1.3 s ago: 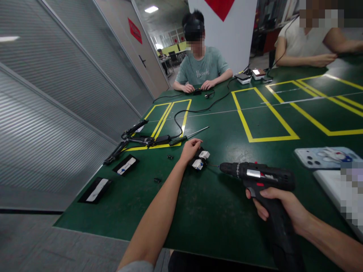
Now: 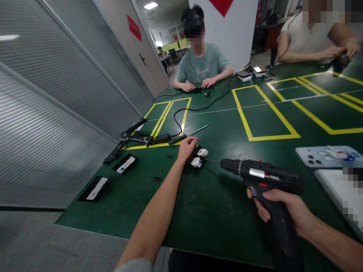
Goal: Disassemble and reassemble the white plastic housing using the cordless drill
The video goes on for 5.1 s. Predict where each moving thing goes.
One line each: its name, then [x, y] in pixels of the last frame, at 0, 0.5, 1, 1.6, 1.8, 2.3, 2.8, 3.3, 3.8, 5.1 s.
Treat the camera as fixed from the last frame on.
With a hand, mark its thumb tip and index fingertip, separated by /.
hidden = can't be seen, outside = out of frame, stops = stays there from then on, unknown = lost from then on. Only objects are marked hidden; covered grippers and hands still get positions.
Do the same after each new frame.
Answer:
black cordless drill: [267, 187] [264, 182] [270, 182] [265, 186] [268, 184] [269, 183] [269, 184] [268, 184] [268, 185] [268, 175]
right hand: [263, 192]/[250, 196] [261, 186]/[248, 188] [267, 187]/[254, 194] [262, 192]/[249, 198] [264, 190]/[252, 196] [266, 189]/[252, 194] [267, 192]/[252, 196] [265, 192]/[251, 196] [264, 192]/[250, 195] [264, 179]/[272, 191]

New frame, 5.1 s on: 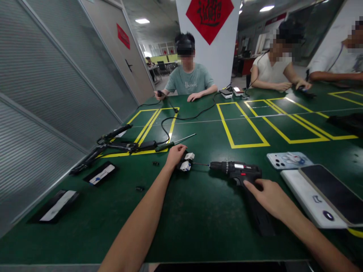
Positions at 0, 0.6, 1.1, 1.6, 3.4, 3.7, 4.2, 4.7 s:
black cordless drill: [247, 178] [246, 179] [246, 179] [246, 179] [246, 179] [247, 180] [252, 183] [254, 193]
right hand: [244, 180]/[251, 191] [291, 176]/[304, 186] unknown

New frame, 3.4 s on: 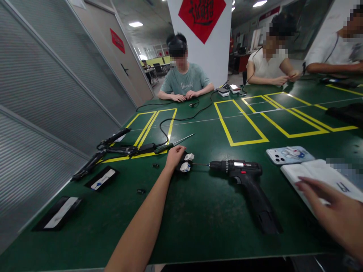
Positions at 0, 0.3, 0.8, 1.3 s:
black cordless drill: [247, 176] [248, 177] [252, 180] [254, 190]

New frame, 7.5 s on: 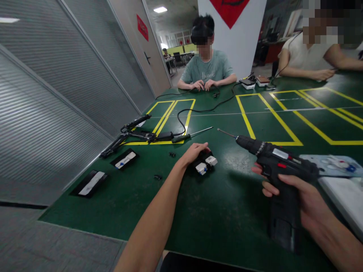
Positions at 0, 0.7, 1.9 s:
black cordless drill: [281, 172] [272, 178] [280, 190]
left hand: [209, 145]/[210, 152] [205, 148]/[209, 145] [204, 138]/[209, 151]
right hand: [278, 175]/[260, 164] [268, 182]/[255, 177] [277, 198]/[261, 197]

